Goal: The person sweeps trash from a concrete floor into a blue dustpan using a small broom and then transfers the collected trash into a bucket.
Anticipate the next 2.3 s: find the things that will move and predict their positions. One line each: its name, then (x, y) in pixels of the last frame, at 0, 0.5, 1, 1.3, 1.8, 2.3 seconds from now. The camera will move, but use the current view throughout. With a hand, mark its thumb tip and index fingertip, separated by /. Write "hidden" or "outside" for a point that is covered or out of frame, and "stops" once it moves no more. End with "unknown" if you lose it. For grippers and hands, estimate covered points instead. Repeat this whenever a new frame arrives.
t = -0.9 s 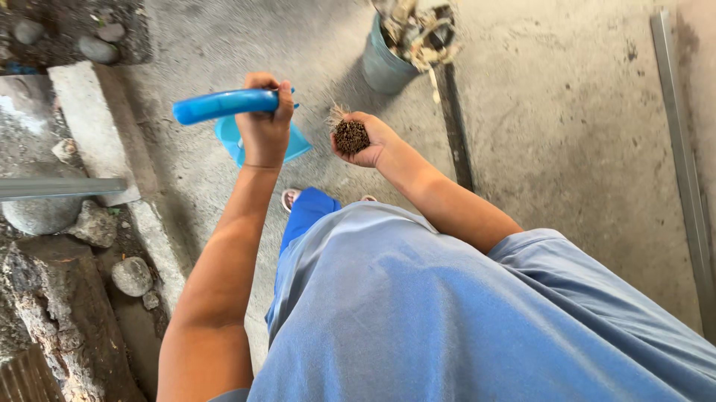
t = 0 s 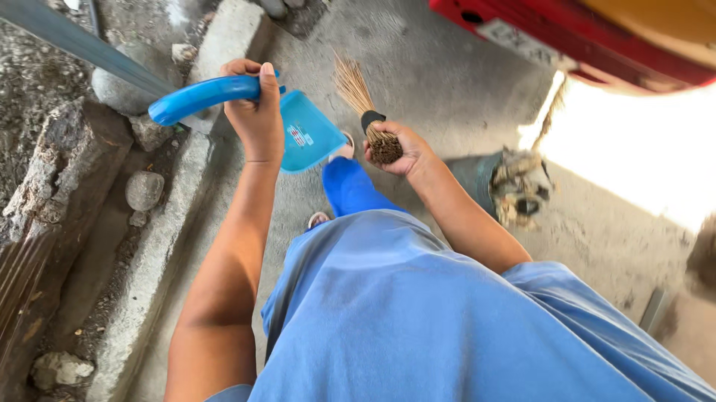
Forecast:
blue long-handled dustpan: (289, 112) outside outside outside outside outside
small stick broom: (373, 121) (364, 19) outside outside outside outside
left hand: (270, 69)/(264, 75) outside outside outside outside outside
right hand: (378, 125)/(371, 132) (369, 29)/(364, 39) outside outside outside outside

